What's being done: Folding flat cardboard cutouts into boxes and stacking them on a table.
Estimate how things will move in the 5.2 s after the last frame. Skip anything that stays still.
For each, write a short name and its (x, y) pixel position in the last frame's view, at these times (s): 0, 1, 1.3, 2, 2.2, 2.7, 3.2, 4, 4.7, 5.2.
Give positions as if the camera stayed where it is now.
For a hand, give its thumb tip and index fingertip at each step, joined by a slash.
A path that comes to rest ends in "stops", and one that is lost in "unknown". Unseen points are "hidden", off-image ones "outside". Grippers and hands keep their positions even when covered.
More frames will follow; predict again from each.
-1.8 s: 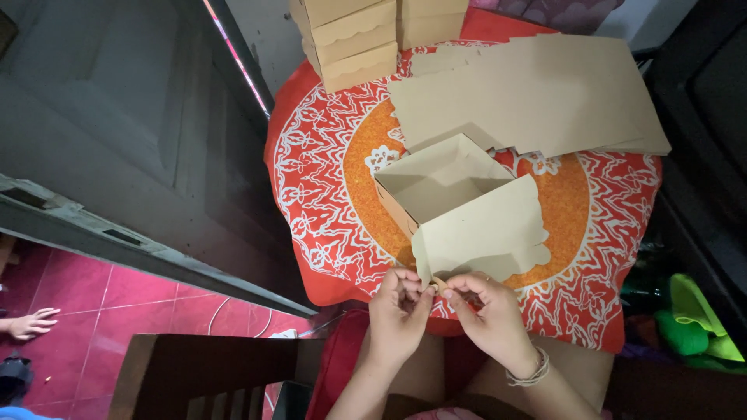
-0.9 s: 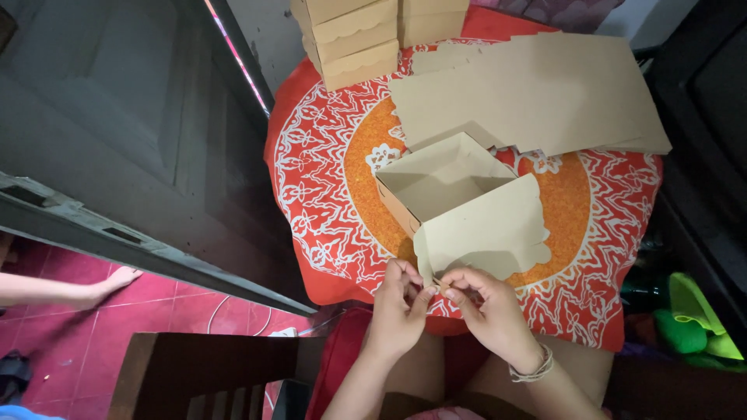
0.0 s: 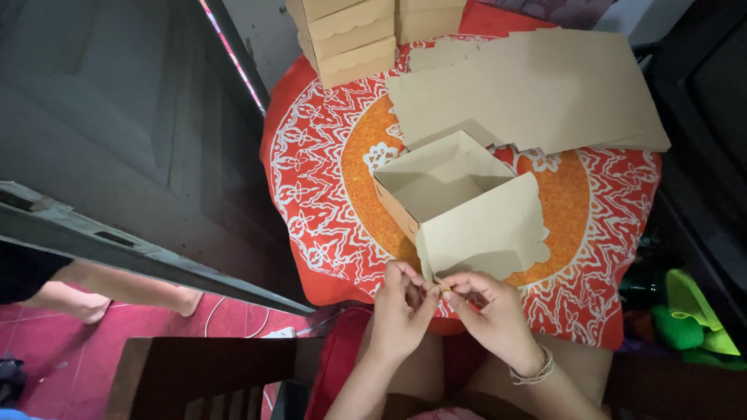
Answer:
right hand: (446, 295)/(441, 283) (442, 292)/(443, 279) (445, 295)/(443, 278) (447, 293)/(443, 282) (446, 293)/(442, 282) (445, 292)/(443, 283) (433, 301)/(439, 293) (450, 289)/(449, 296) (448, 289)/(441, 286) (446, 289)/(440, 287)

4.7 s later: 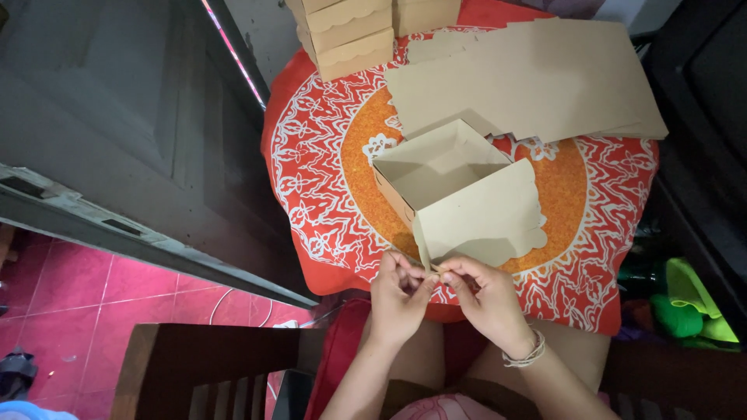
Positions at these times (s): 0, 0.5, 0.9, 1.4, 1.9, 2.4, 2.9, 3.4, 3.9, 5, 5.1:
brown cardboard box with scalloped lid: (460, 191) (461, 192) (462, 191) (464, 194) (471, 196) (455, 205) (450, 207) (445, 209) (443, 208) (436, 206) (436, 206)
left hand: (434, 277)/(409, 274) (432, 278)/(412, 269) (435, 280)/(417, 276) (437, 280)/(430, 284) (424, 269)/(420, 260) (385, 253)/(386, 254) (491, 319)/(481, 289) (485, 285)/(484, 275) (479, 290)/(482, 281) (472, 289)/(477, 274) (471, 288)/(477, 275)
right hand: (447, 274)/(439, 272) (444, 274)/(439, 272) (443, 278)/(436, 264) (448, 272)/(443, 276) (455, 271)/(451, 261) (510, 264)/(528, 231) (502, 268)/(514, 238) (502, 268)/(497, 260) (491, 284)/(494, 264) (480, 281)/(497, 266) (480, 281)/(496, 268)

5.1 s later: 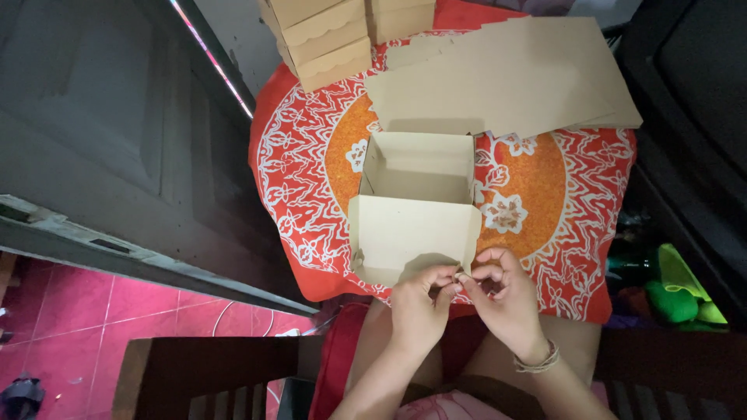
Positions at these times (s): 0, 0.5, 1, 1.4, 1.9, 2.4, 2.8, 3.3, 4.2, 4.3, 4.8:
brown cardboard box with scalloped lid: (416, 207) (416, 205) (413, 205) (412, 202) (399, 200) (352, 183) (372, 203) (418, 208) (446, 229) (447, 227) (434, 212)
left hand: (454, 284)/(459, 271) (454, 285)/(457, 268) (462, 292)/(456, 268) (445, 287)/(454, 272) (414, 284)/(422, 279) (285, 282)/(323, 254) (286, 211)/(283, 210) (366, 199)/(332, 174) (368, 229)/(377, 201) (368, 223)/(376, 200) (365, 187)/(368, 185)
right hand: (462, 277)/(477, 263) (465, 276)/(480, 260) (464, 278)/(468, 267) (481, 275)/(481, 262) (471, 238)/(474, 200) (450, 224)/(445, 185) (412, 280)/(426, 284) (438, 218)/(457, 194) (499, 220)/(488, 183) (496, 223)/(491, 180) (485, 199)/(486, 169)

